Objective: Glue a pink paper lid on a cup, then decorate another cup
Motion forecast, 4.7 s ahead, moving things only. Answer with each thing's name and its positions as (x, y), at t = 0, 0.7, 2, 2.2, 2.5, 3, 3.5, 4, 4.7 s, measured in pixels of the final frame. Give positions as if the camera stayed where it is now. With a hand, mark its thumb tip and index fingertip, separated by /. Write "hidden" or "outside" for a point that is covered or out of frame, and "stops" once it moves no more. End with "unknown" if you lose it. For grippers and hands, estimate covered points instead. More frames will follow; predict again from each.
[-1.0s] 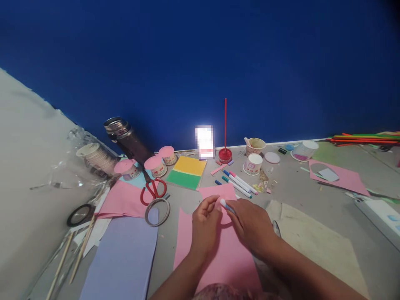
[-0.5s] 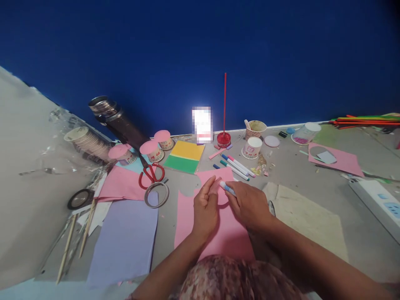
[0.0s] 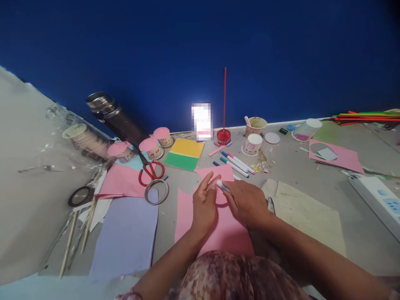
blue and white glue stick: (224, 187) (237, 173) (227, 186) (219, 187) (221, 188) (218, 187) (217, 186) (217, 186) (264, 158)
left hand: (218, 183)/(213, 172) (217, 182)/(211, 171) (223, 185)/(224, 180) (218, 183)/(220, 181) (217, 185)/(218, 176) (213, 183)/(217, 177) (215, 184)/(214, 176) (216, 187)/(214, 174) (212, 186)/(214, 177)
right hand: (224, 190)/(222, 185) (234, 174)/(231, 169) (225, 187)/(225, 183) (225, 191)/(219, 186) (223, 191)/(221, 186) (226, 192)/(217, 187) (225, 192)/(218, 186) (224, 191)/(219, 186) (262, 153)/(263, 155)

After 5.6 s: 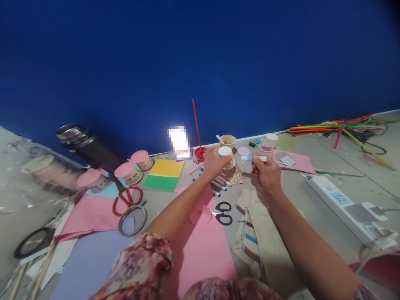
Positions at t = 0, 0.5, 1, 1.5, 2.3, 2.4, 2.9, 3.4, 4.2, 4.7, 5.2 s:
blue and white glue stick: (254, 157) (233, 172) (233, 174) (240, 169) (238, 177) (237, 178) (236, 177) (228, 196) (228, 196) (235, 186) (230, 196)
white paper cup with house drawings: (226, 157) (213, 171) (218, 173) (202, 181) (209, 191) (209, 191) (205, 188) (203, 188) (202, 188) (204, 191) (206, 195)
left hand: (230, 157)/(224, 151) (215, 175)/(212, 162) (211, 180)/(213, 183) (192, 184)/(196, 191) (199, 191)/(201, 200) (200, 192)/(202, 198) (196, 189)/(198, 193) (194, 188)/(197, 191) (193, 188)/(196, 190) (194, 189)/(197, 189) (197, 191)/(200, 198)
right hand: (252, 154)/(253, 157) (228, 172)/(229, 168) (228, 175)/(229, 172) (243, 165)/(240, 166) unknown

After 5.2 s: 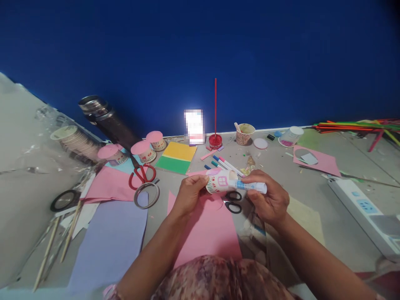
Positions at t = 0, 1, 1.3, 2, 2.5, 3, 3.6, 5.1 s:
blue and white glue stick: (249, 186) (253, 182) (250, 186) (257, 178) (252, 181) (253, 187) (255, 181) (260, 165)
white paper cup with house drawings: (221, 181) (218, 176) (222, 180) (223, 181) (224, 181) (225, 184) (224, 182) (185, 158)
left hand: (212, 176)/(213, 183) (209, 175)/(209, 176) (213, 177)/(214, 184) (213, 177)/(213, 184) (214, 178)/(214, 185) (215, 179)/(216, 187) (214, 178)/(214, 185) (177, 163)/(178, 160)
right hand: (249, 191)/(242, 183) (252, 183)/(246, 179) (248, 188)/(243, 183) (253, 179)/(248, 176) (252, 179)/(247, 177) (251, 189)/(245, 184) (249, 180)/(246, 177) (263, 157)/(256, 160)

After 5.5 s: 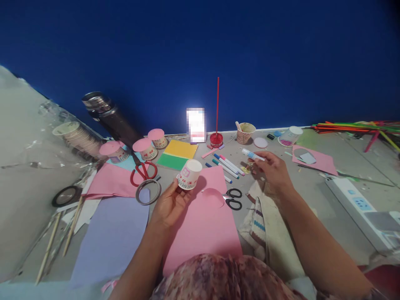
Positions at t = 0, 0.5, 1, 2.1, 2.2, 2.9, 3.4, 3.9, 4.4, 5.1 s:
blue and white glue stick: (254, 156) (285, 142) (273, 150) stops
round pink paper lid: (213, 198) (213, 198) (213, 198) (214, 189) (220, 174) (206, 180) (189, 174) (208, 184) (210, 185) (212, 184)
white paper cup with house drawings: (189, 174) (194, 177) (195, 176) (192, 180) (199, 184) (208, 190) (175, 181) (199, 174) (204, 177) (204, 174)
left hand: (178, 180)/(181, 173) (183, 181)/(186, 175) (185, 179)/(188, 175) (180, 186)/(184, 178) (187, 187)/(191, 182) (199, 188)/(205, 185) (167, 181)/(169, 185) (197, 179)/(193, 188) (203, 183)/(199, 189) (202, 180)/(200, 187)
right hand: (252, 158)/(252, 155) (281, 145)/(281, 144) (266, 154)/(269, 155) (228, 185)/(229, 191) (233, 174)/(234, 179) (222, 186)/(220, 186) (233, 175)/(232, 179) (229, 180)/(230, 185) (228, 181)/(229, 185) (223, 185)/(222, 188)

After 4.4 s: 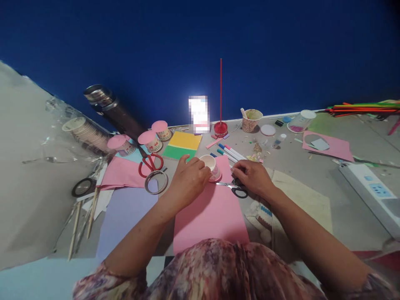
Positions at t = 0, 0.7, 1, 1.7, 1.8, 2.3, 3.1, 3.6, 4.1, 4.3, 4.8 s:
round pink paper lid: (214, 174) (216, 173) (216, 174) (216, 174) (216, 174) (216, 175) (217, 177) (217, 169) (223, 165) (221, 168) (230, 174)
white paper cup with house drawings: (209, 167) (209, 164) (209, 164) (209, 166) (209, 165) (210, 167) (210, 170) (205, 165) (210, 168) (210, 170) (217, 175)
left hand: (207, 172)/(204, 178) (207, 169)/(204, 176) (206, 170)/(205, 177) (207, 172)/(205, 178) (207, 172)/(205, 179) (208, 173)/(205, 180) (203, 171)/(204, 175) (200, 177)/(206, 179) (199, 182)/(206, 186) (201, 181)/(208, 185) (207, 186)/(215, 189)
right hand: (233, 170)/(234, 174) (228, 174)/(227, 177) (228, 174)/(227, 178) (228, 173)/(227, 176) (228, 173)/(226, 175) (228, 172)/(226, 173) (230, 171)/(228, 172) (233, 166)/(231, 169) (236, 158)/(228, 159) (234, 157)/(227, 163) (238, 154)/(214, 165)

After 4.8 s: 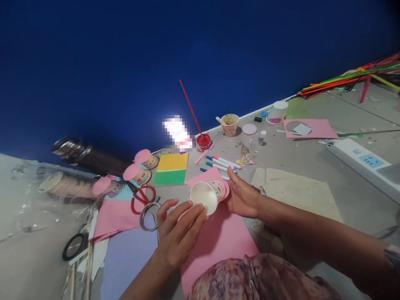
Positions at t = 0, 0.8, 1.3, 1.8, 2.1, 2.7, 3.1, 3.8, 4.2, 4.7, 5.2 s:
round pink paper lid: (221, 190) (222, 186) (225, 183) (230, 183) (232, 182) (232, 182) (229, 184) (222, 187) (223, 187) (225, 187) (217, 184)
white paper cup with house drawings: (208, 196) (210, 193) (215, 191) (219, 191) (221, 190) (224, 190) (216, 182) (208, 187) (210, 190) (211, 190) (202, 188)
left hand: (198, 212)/(206, 215) (202, 211)/(210, 213) (208, 207)/(215, 208) (211, 208)/(219, 208) (215, 208)/(221, 209) (218, 207)/(224, 210) (212, 196)/(217, 198) (203, 193)/(201, 197) (206, 194)/(204, 198) (207, 196)/(203, 198) (196, 193)/(196, 195)
right hand: (224, 166)/(203, 184) (229, 164)/(213, 173) (225, 166)/(217, 170) (225, 165)/(219, 171) (226, 165)/(219, 171) (228, 162)/(218, 171) (232, 159)/(216, 171) (210, 205)/(212, 168) (214, 202)/(210, 171) (216, 202)/(210, 172) (233, 171)/(223, 157)

